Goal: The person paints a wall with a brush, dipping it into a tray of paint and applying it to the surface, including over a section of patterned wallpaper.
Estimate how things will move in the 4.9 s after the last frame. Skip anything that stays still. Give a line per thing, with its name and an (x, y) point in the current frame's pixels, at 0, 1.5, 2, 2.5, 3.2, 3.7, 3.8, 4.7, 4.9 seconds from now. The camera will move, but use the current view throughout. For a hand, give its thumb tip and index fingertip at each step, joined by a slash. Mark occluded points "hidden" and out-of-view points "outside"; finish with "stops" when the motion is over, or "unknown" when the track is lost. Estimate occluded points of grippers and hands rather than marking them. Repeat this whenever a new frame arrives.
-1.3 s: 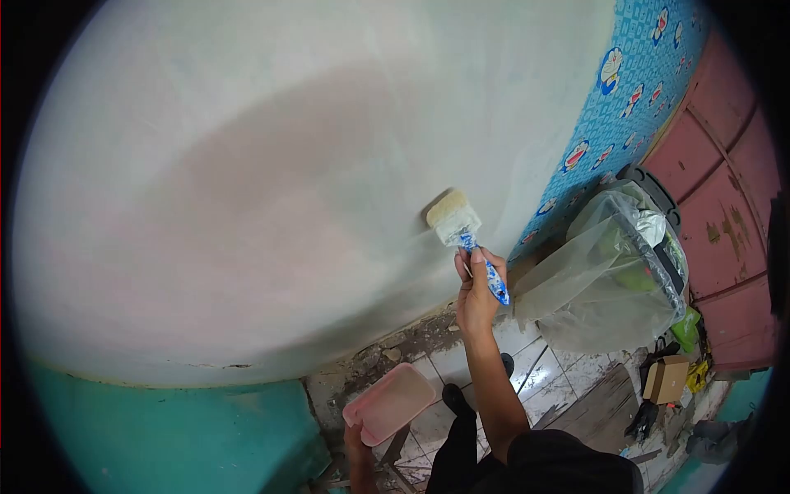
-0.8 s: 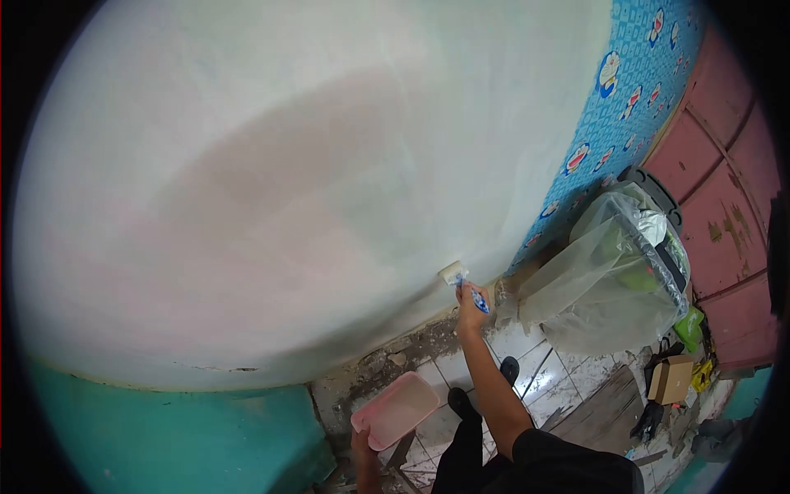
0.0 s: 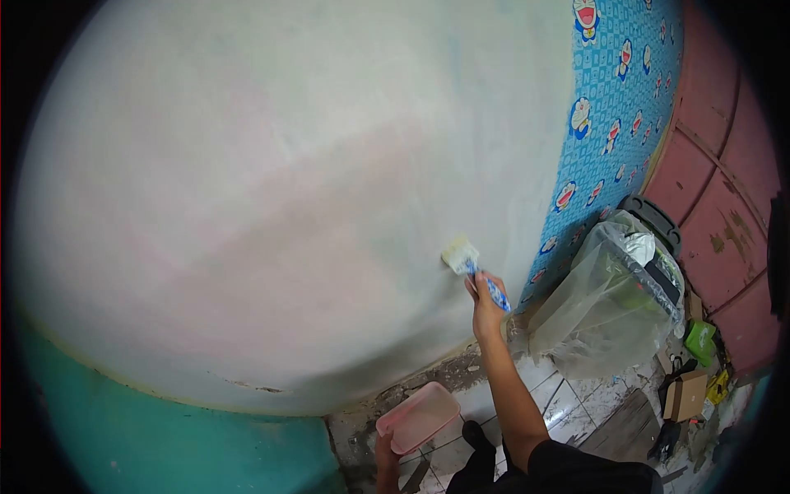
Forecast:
blue-handled paintbrush: (474, 270) (527, 246) (540, 221) (540, 235) (508, 286) (498, 286) (507, 263) (527, 277) (533, 256)
pink plastic paint tray: (418, 417) (461, 386) (471, 383) (471, 381) (461, 385) (454, 386) (450, 385) (456, 376) (460, 371)
left hand: (390, 434)/(393, 424) (430, 402)/(431, 394) (443, 402)/(442, 391) (439, 399)/(438, 390) (432, 402)/(432, 394) (426, 404)/(430, 397) (423, 404)/(425, 395) (425, 395)/(426, 385) (430, 391)/(431, 379)
right hand: (482, 278)/(482, 275) (528, 244)/(528, 248) (548, 225)/(546, 225) (541, 232)/(540, 237) (514, 289)/(512, 287) (499, 283)/(501, 284) (509, 260)/(511, 262) (532, 277)/(533, 278) (533, 251)/(534, 253)

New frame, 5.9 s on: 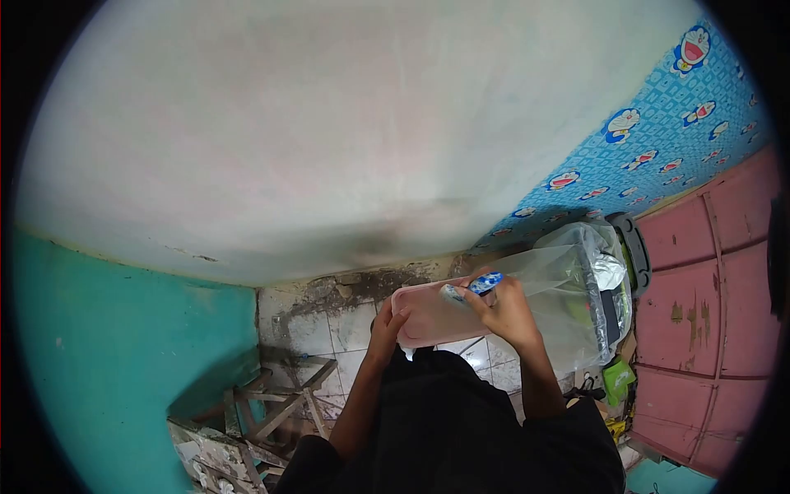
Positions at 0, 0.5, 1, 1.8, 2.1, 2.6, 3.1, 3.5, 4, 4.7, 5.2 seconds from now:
blue-handled paintbrush: (470, 289) (468, 284) (493, 280) (505, 212) (482, 235) (477, 239) (529, 206) (483, 235) (485, 234) (500, 210) (497, 214)
pink plastic paint tray: (439, 312) (438, 310) (430, 298) (399, 296) (385, 297) (377, 302) (384, 290) (385, 299) (388, 299) (379, 296) (376, 297)
left hand: (406, 311)/(407, 295) (408, 307)/(408, 292) (392, 302)/(397, 288) (362, 303)/(369, 295) (351, 300)/(359, 296) (343, 307)/(351, 301) (349, 295)/(359, 288) (351, 302)/(360, 295) (355, 303)/(361, 295) (344, 303)/(354, 296) (340, 305)/(350, 295)
right hand: (463, 291)/(470, 287) (459, 287)/(468, 280) (505, 275)/(504, 276) (510, 218)/(508, 216) (486, 239)/(485, 237) (481, 236)/(480, 237) (536, 216)/(534, 214) (487, 239)/(486, 239) (489, 228)/(487, 231) (506, 217)/(504, 218) (500, 210)/(497, 216)

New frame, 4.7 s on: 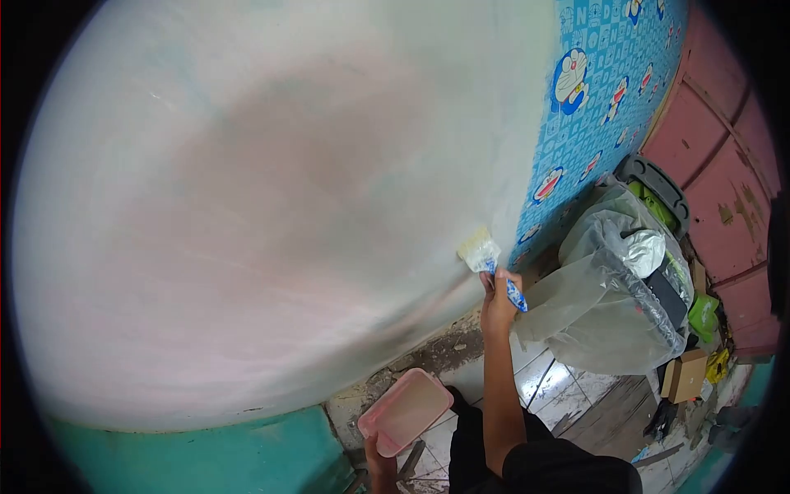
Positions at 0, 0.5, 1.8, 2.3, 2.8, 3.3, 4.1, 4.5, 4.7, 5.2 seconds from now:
blue-handled paintbrush: (491, 268) (488, 279) (493, 248) (490, 287) (494, 258) (489, 306) (482, 307) (479, 302) (482, 288) (471, 316)
left hand: (372, 434)/(383, 418) (367, 438)/(378, 420) (365, 451)/(376, 432) (370, 450)/(381, 431) (375, 442)/(384, 426) (387, 433)/(396, 420) (380, 431)/(391, 425) (373, 436)/(384, 429) (369, 441)/(377, 427) (377, 435)/(379, 429)
right hand: (500, 273)/(500, 273) (488, 274)/(489, 281) (505, 259)/(505, 257) (495, 282)/(495, 288) (504, 265)/(501, 261) (490, 303)/(490, 304) (485, 308)/(484, 309) (484, 302)/(484, 302) (491, 296)/(491, 296) (473, 313)/(474, 315)

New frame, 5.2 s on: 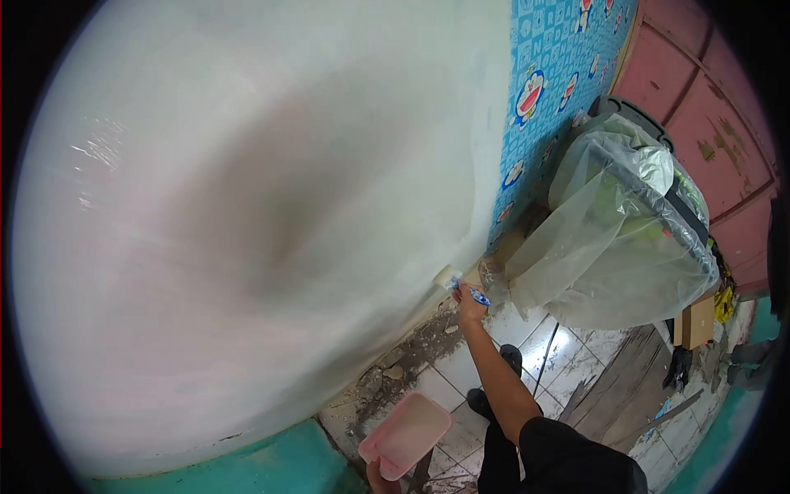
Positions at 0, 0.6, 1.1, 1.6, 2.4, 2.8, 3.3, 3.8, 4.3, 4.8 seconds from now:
blue-handled paintbrush: (460, 285) (466, 254) (461, 271) (440, 282) (492, 180) (498, 210) (527, 120) (615, 221) (476, 313) (497, 311)
pink plastic paint tray: (406, 435) (406, 430) (394, 439) (393, 454) (369, 461) (379, 463) (442, 365) (477, 340) (472, 352) (474, 353)
left hand: (371, 452)/(374, 442) (364, 451)/(378, 442) (357, 459)/(365, 448) (361, 475)/(366, 465) (336, 493)/(343, 470) outside/(339, 465) (379, 418)/(384, 381) (397, 373)/(404, 336) (405, 366)/(412, 328) (405, 373)/(410, 337)
right hand: (462, 281)/(464, 284) (476, 258)/(473, 256) (461, 265)/(463, 269) (448, 283)/(447, 282) (517, 194)/(511, 189) (510, 212)/(506, 210) (529, 108)/(534, 121) (606, 223)/(610, 213) (457, 330)/(478, 306) (478, 328)/(502, 304)

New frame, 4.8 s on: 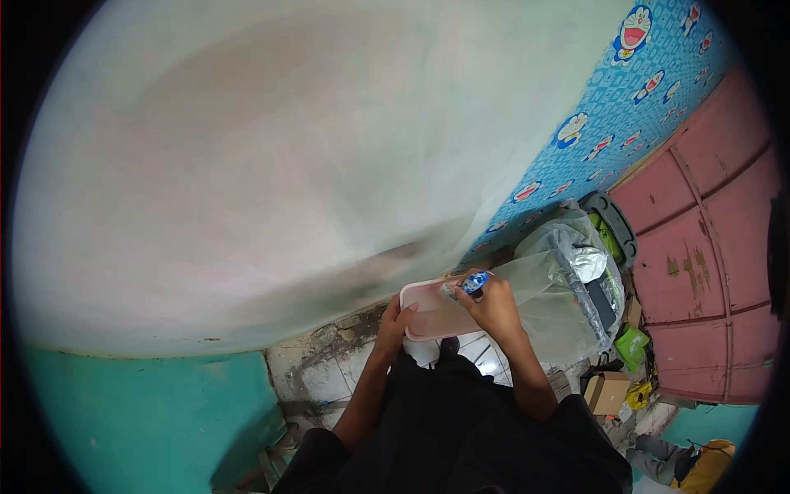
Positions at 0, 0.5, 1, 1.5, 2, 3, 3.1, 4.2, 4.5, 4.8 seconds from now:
blue-handled paintbrush: (464, 287) (474, 310) (442, 312) (413, 282) (409, 302) (405, 291) (406, 297) (403, 295) (400, 294) (396, 282)
pink plastic paint tray: (444, 308) (429, 327) (377, 338) (354, 350) (363, 356) (344, 366) (344, 368) (343, 375) (341, 376) (335, 374)
left hand: (414, 305)/(416, 292) (397, 337)/(400, 325) (349, 351)/(356, 342) (332, 361)/(338, 356) (350, 369)/(344, 365) (331, 378)/(326, 373) (326, 377)/(326, 373) (321, 386)/(325, 379) (322, 390)/(323, 383) (313, 386)/(318, 378)
right hand: (457, 289)/(466, 285) (472, 305)/(476, 305) (447, 315)/(446, 312) (416, 286)/(416, 283) (410, 300)/(412, 299) (408, 293)/(409, 291) (408, 297)/(408, 296) (405, 297)/(407, 294) (400, 291)/(403, 291) (402, 290)/(404, 287)

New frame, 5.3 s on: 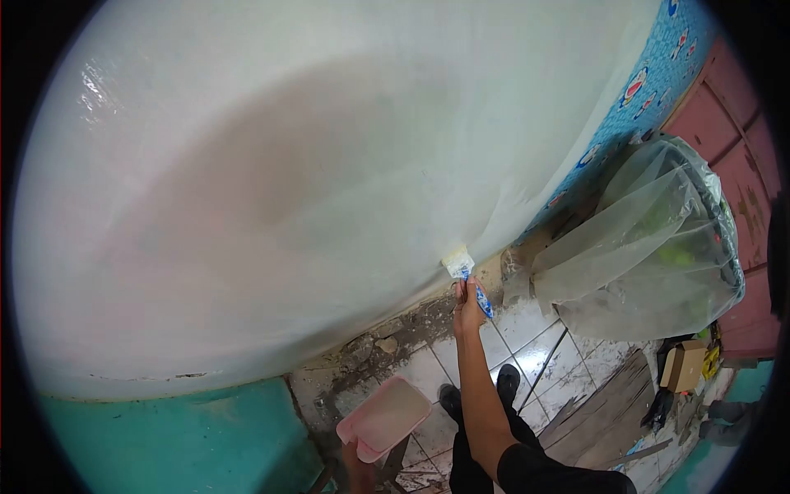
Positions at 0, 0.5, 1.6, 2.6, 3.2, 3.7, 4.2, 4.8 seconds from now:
blue-handled paintbrush: (467, 277) (489, 249) (516, 224) (547, 210) (489, 276) (462, 261) (487, 287) (528, 209)
pink plastic paint tray: (385, 419) (375, 420) (391, 409) (405, 407) (404, 413) (394, 423) (395, 433) hidden
left hand: (352, 439)/(357, 424) (341, 442)/(344, 424) (354, 431)/(357, 416) (365, 426)/(367, 410) (368, 432)/(365, 414) (358, 443)/(356, 425) (361, 452)/(360, 432) unknown
right hand: (473, 281)/(474, 278) (499, 247)/(499, 247) (529, 231)/(528, 232) (555, 210)/(555, 211) (491, 270)/(493, 270) (473, 272)/(477, 265) (485, 279)/(486, 279) (542, 225)/(536, 220)

